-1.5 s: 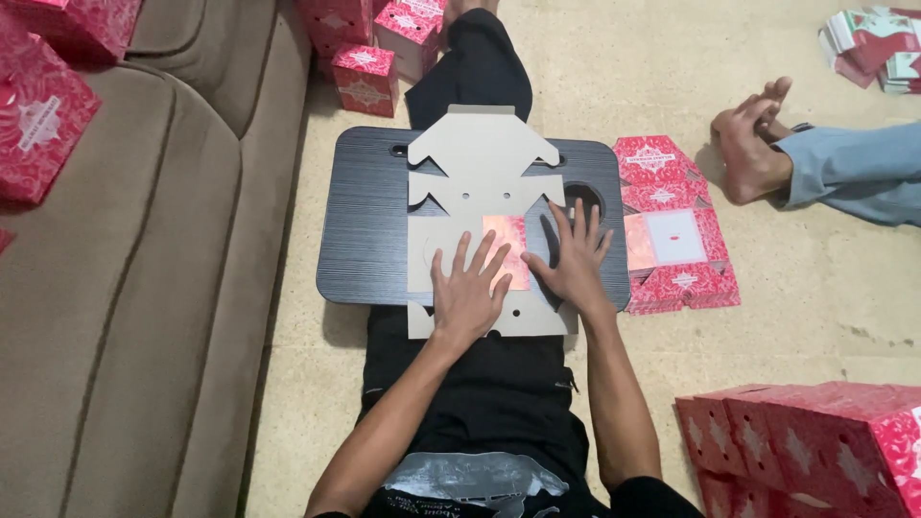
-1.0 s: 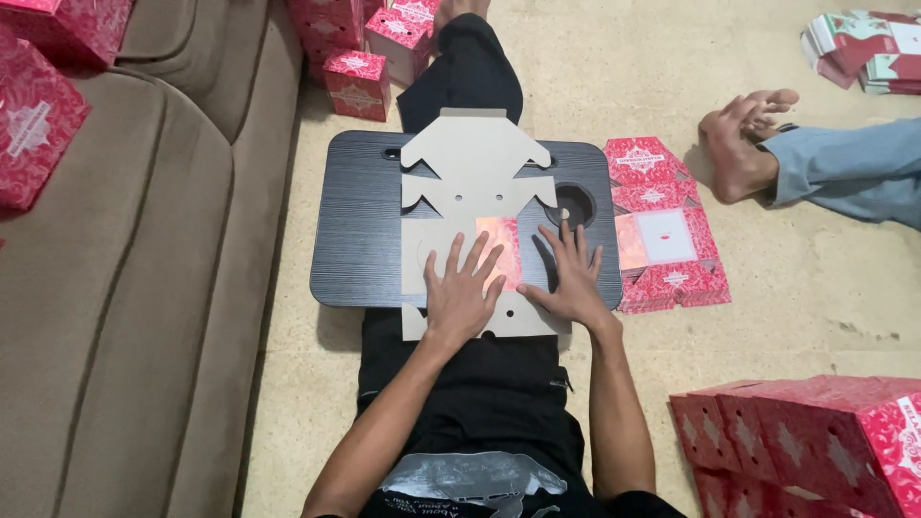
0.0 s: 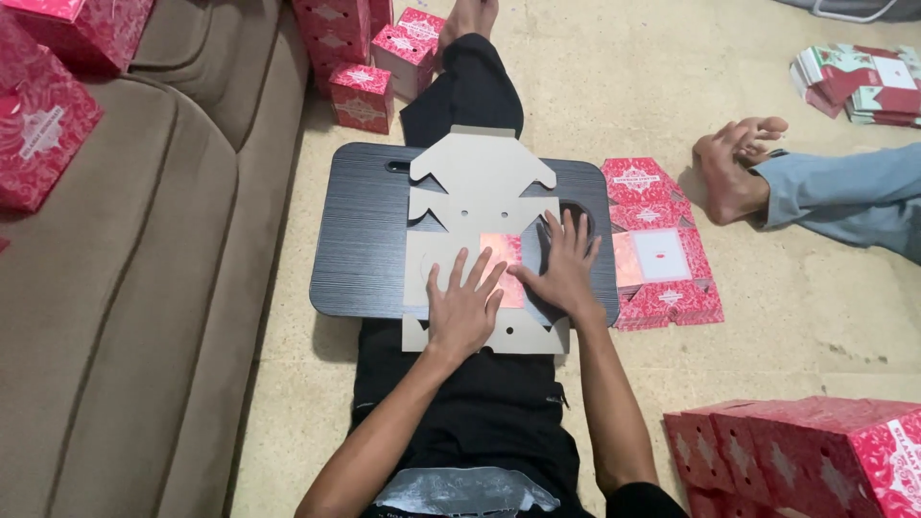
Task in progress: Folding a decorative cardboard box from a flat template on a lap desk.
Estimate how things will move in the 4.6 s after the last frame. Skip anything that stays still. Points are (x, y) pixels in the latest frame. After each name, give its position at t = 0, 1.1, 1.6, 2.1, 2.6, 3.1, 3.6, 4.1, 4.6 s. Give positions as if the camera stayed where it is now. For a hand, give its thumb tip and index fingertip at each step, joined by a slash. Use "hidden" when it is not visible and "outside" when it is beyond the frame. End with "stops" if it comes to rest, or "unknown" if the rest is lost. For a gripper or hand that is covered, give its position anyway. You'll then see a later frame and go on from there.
left hand: (503, 291)/(505, 265) (483, 276)/(481, 248) (481, 284)/(476, 256) (418, 271)/(404, 264) (451, 278)/(452, 254) (473, 285)/(465, 262) (459, 255)/(464, 240) (454, 259)/(455, 228) (456, 283)/(457, 233)
right hand: (504, 270)/(546, 212) (480, 300)/(489, 287) (474, 296)/(496, 262) (481, 286)/(493, 260) (485, 287)/(486, 261) (477, 293)/(480, 258) stops

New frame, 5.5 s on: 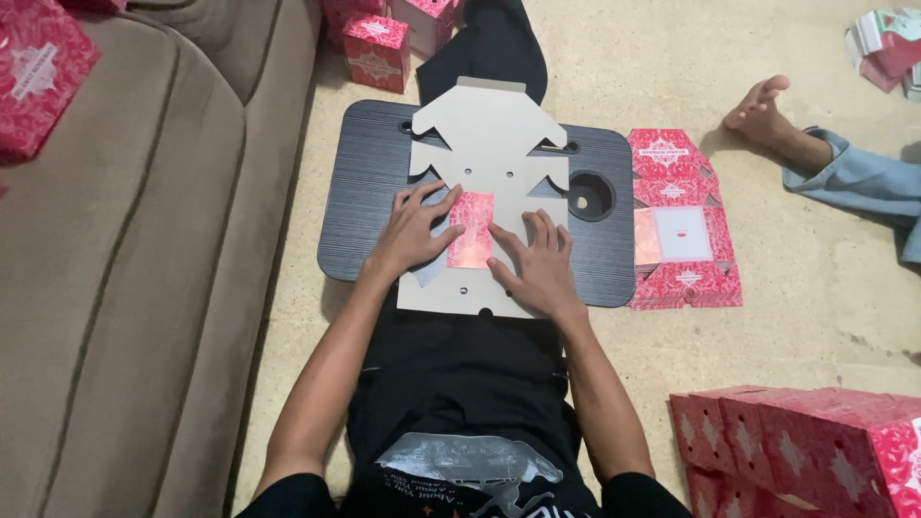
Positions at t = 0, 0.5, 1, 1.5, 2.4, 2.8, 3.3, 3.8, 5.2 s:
left hand: (460, 233)/(462, 189) (465, 256)/(465, 192) (462, 272)/(461, 187) (462, 225)/(461, 183) (467, 276)/(462, 181) (467, 273)/(468, 197) (486, 295)/(483, 243) (460, 288)/(460, 244) (462, 253)/(472, 231)
right hand: (488, 260)/(490, 228) (488, 259)/(491, 228) (483, 257)/(492, 226) (487, 257)/(488, 229) (487, 256)/(488, 229) (488, 257)/(487, 229) (504, 249)/(504, 221) (563, 226)/(555, 197) (457, 267)/(480, 205)

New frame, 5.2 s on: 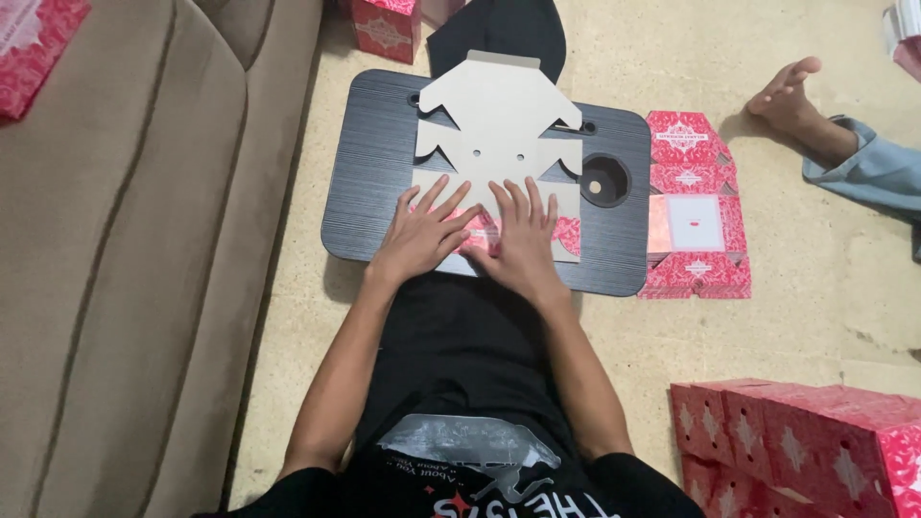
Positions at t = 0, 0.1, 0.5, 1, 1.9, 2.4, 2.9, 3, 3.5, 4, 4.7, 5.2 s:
red patterned cardboard box template: (498, 170) (498, 170) (499, 168) (499, 168) (498, 167) (550, 171) (556, 196) (564, 201) (561, 203) (554, 207) stops
left hand: (469, 234)/(480, 212) (468, 233)/(482, 211) (468, 236)/(482, 213) (468, 233)/(485, 206) (475, 253)/(482, 221) (486, 224)/(470, 204) (465, 211)/(435, 164) (473, 239)/(466, 195) (442, 262)/(449, 240) (452, 220)/(441, 187) (436, 248)/(439, 217) (444, 238)/(436, 214)
right hand: (464, 249)/(490, 185) (455, 250)/(485, 179) (462, 254)/(515, 182) (496, 254)/(538, 189) (519, 257)/(546, 196) (501, 265)/(500, 256) (470, 242)/(466, 216) (469, 238)/(467, 211) (458, 282)/(466, 216) (460, 293)/(463, 229) (481, 270)/(466, 236) (454, 239)/(474, 230)

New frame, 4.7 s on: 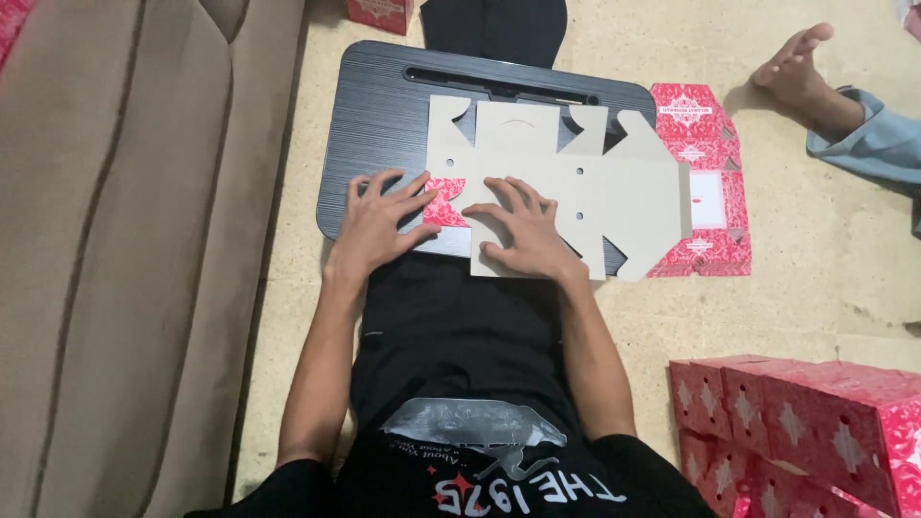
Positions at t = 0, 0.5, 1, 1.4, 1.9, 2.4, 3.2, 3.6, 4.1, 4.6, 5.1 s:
left hand: (436, 228)/(439, 196) (444, 217)/(435, 193) (452, 216)/(400, 154) (449, 216)/(391, 147) (438, 208)/(445, 180) (433, 206)/(448, 178) (426, 166)/(423, 173) (457, 90)/(450, 101) (448, 169)/(444, 150) (442, 166)/(439, 152) (441, 161)/(446, 145)
right hand: (482, 250)/(467, 215) (455, 218)/(474, 208) (449, 222)/(482, 173) (451, 222)/(483, 175) (452, 219)/(483, 179) (448, 220)/(481, 175) (469, 216)/(479, 178) (441, 216)/(478, 172) (450, 189)/(470, 155) (465, 161)/(461, 148) (464, 169)/(465, 149)

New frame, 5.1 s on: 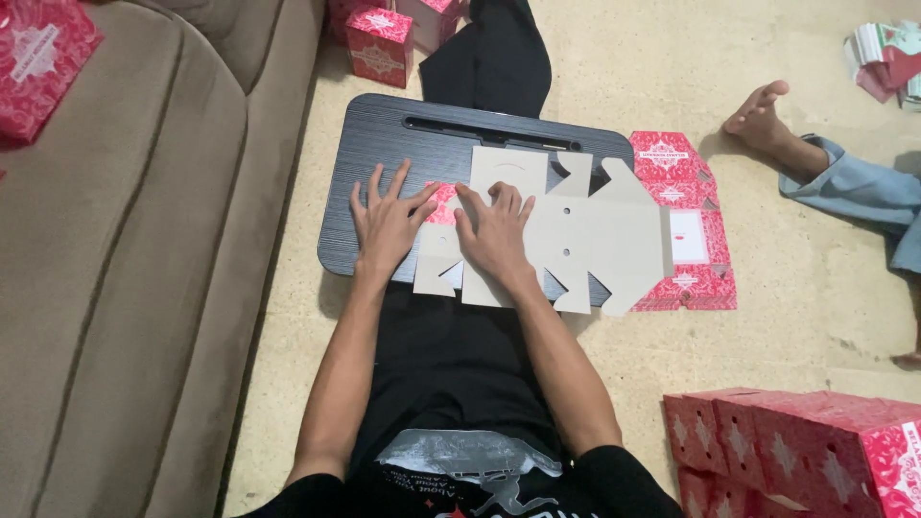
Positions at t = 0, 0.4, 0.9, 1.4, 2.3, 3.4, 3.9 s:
red patterned cardboard box template: (544, 230) (544, 229) (544, 230) (538, 228) (539, 225) (547, 211) (548, 210)
left hand: (437, 202)/(441, 187) (436, 202)/(441, 187) (437, 202)/(440, 186) (412, 192)/(400, 206) (476, 301)/(487, 266) (498, 235)/(499, 205) (499, 233)/(498, 215)
right hand: (458, 209)/(459, 191) (461, 209)/(461, 189) (473, 207)/(468, 192) (559, 304)/(576, 263) (569, 310)/(566, 281) (548, 245)/(547, 213) (552, 245)/(548, 219)

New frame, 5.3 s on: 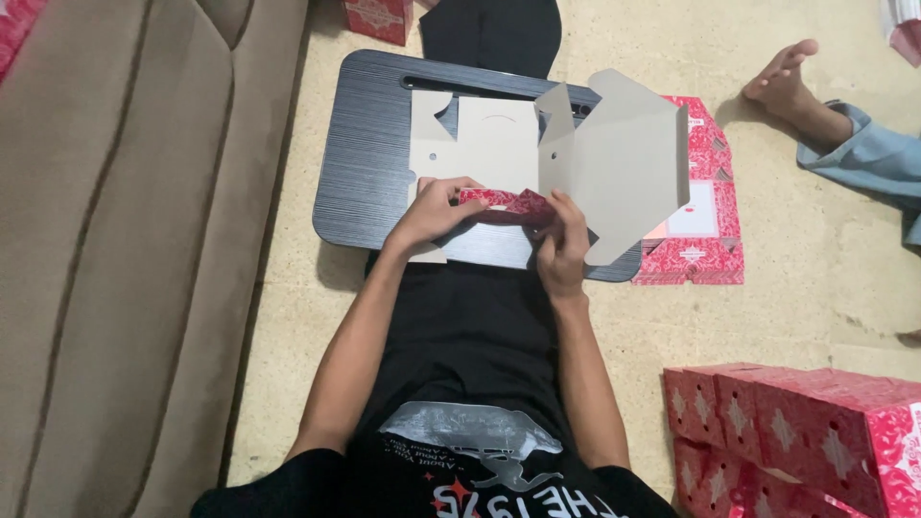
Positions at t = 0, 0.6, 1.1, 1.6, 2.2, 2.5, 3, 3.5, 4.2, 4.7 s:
red patterned cardboard box template: (547, 173) (533, 169) (535, 168) (540, 172) (546, 162) (545, 152) (548, 151) (549, 145) (556, 153) (511, 176)
left hand: (493, 203)/(491, 197) (495, 208)/(486, 214) (433, 202)/(445, 181) (405, 262)/(427, 225) (435, 212)/(433, 206) (462, 177)/(451, 159) (476, 166)/(466, 150) (497, 191)/(496, 177) (546, 233)/(536, 232) (533, 200)/(524, 204)
right hand: (563, 227)/(549, 196) (537, 218)/(525, 201) (539, 213)/(525, 199) (543, 217)/(525, 200) (546, 210)/(531, 196) (551, 200)/(532, 178) (556, 195)/(530, 175) (557, 199)/(531, 180) (583, 217)/(562, 213) (586, 167)/(556, 141)

